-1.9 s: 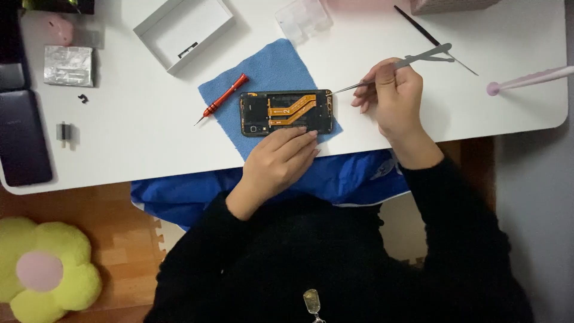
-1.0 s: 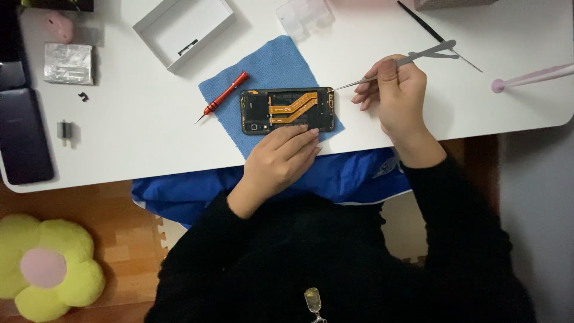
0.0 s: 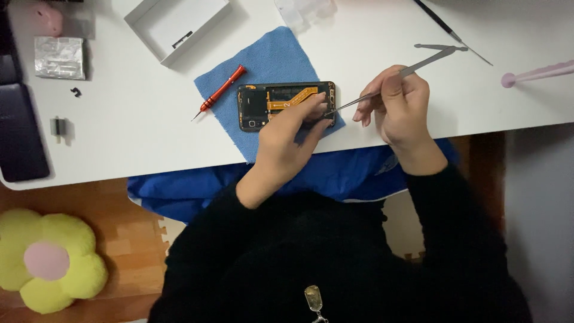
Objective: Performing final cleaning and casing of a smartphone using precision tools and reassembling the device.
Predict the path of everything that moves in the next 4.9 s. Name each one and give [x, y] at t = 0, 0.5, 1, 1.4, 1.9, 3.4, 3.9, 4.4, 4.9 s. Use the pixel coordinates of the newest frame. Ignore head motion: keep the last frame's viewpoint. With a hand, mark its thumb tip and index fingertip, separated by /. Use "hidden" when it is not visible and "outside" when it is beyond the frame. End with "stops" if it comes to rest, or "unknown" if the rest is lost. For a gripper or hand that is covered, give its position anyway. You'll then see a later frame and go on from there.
long metal tweezers: [393, 80] [391, 80] [394, 93] [394, 92] [398, 97] [397, 109] [425, 105] [399, 64] [387, 60]
left hand: [325, 122]/[323, 94] [323, 119]/[327, 95] [318, 120]/[317, 95] [319, 122]/[319, 97] [318, 121]/[318, 91] [315, 131]/[322, 122] [318, 129]/[320, 120] [299, 125]/[304, 112] [208, 96]/[209, 93]
right hand: [393, 72]/[370, 94] [391, 72]/[368, 95] [393, 91]/[365, 103] [390, 91]/[363, 105] [385, 97]/[362, 110] [384, 104]/[362, 120] [422, 98]/[394, 106] [398, 78]/[398, 65] [388, 63]/[376, 40]

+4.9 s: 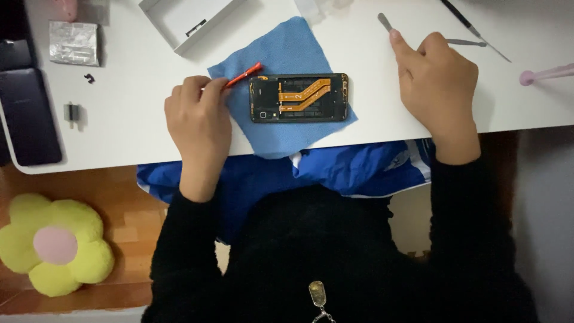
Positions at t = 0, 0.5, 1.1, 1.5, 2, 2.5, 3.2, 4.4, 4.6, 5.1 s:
red precision screwdriver: [232, 82] [376, 97] [376, 95] [375, 95] [368, 101] [347, 103] hidden hidden hidden hidden
left hand: [222, 85]/[222, 82] [335, 128]/[330, 91] [324, 123]/[325, 94] [323, 123]/[324, 95] [336, 121]/[337, 85] [356, 112]/[342, 91] [349, 118]/[341, 113] [337, 117]/[350, 112] [353, 120]/[351, 90] [333, 114]/[337, 61]
right hand: [405, 57]/[394, 32] [388, 84]/[363, 92] [379, 89]/[364, 97] [376, 93]/[363, 100] [355, 102]/[351, 99] [352, 103]/[345, 84] [342, 113]/[336, 98] [346, 110]/[339, 99] [343, 111]/[335, 101] [347, 109]/[341, 97]

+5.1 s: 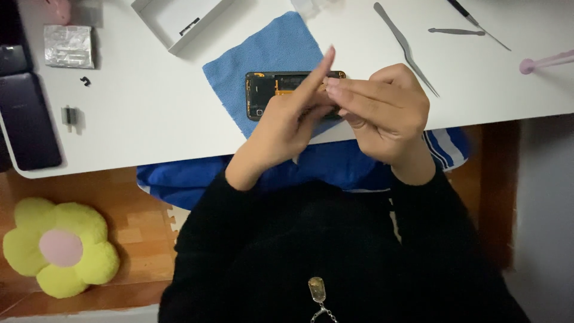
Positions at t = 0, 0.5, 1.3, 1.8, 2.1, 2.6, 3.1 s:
left hand: [327, 108]/[328, 54] [355, 128]/[334, 52] [344, 126]/[340, 57] [346, 111]/[340, 84] [343, 119]/[354, 76] [353, 122]/[343, 79] [343, 117]/[343, 75]

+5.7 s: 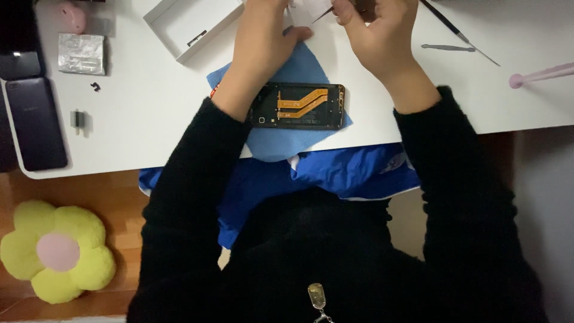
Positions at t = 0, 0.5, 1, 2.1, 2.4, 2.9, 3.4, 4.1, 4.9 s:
long metal tweezers: hidden hidden [334, 23] [305, 53] [298, 56] [300, 51] [304, 46] [310, 37] [305, 41]

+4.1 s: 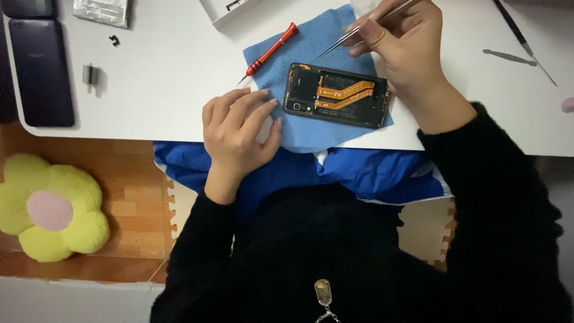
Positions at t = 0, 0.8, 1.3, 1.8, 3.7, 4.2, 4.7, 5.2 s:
long metal tweezers: [376, 22] [369, 25] [363, 32] [360, 34] hidden [461, 56] [437, 73] [422, 76]
left hand: [279, 114]/[273, 104] [278, 112]/[273, 102] [304, 88]/[292, 73] [294, 85]/[288, 70] [216, 70]/[208, 57] [294, 78]/[291, 54] [303, 82]/[304, 56] [304, 85]/[304, 61]
right hand: [359, 22]/[366, 21] [354, 27]/[361, 27] [353, 35]/[359, 32] [354, 33]/[359, 32] [499, 26]/[470, 31] [433, 68]/[417, 56] [415, 83]/[407, 74] [400, 90]/[393, 77]

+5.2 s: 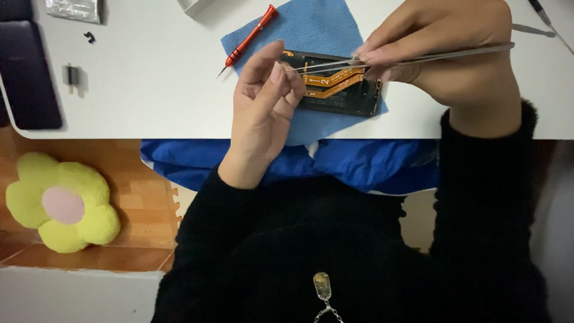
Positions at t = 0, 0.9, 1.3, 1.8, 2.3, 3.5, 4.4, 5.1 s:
long metal tweezers: [405, 58] [458, 55] [462, 101] [460, 112] [461, 115] [458, 29] [494, 27] [494, 27]
red precision screwdriver: [247, 40] [247, 40] [247, 40] [247, 40] [247, 40] [247, 40] [408, 81] [441, 67]
left hand: [280, 74]/[280, 48] [308, 80]/[309, 45] [356, 101]/[356, 70] [372, 121]/[377, 68] [379, 131]/[386, 76] [331, 92]/[339, 47] [388, 105]/[385, 60] [377, 109]/[372, 59]
right hand: [382, 76]/[373, 61] [423, 62]/[419, 47] [447, 97]/[447, 87] [436, 112]/[437, 99] [435, 112]/[438, 99] [460, 32]/outside [458, 70]/[434, 70] [496, 56]/[468, 54]

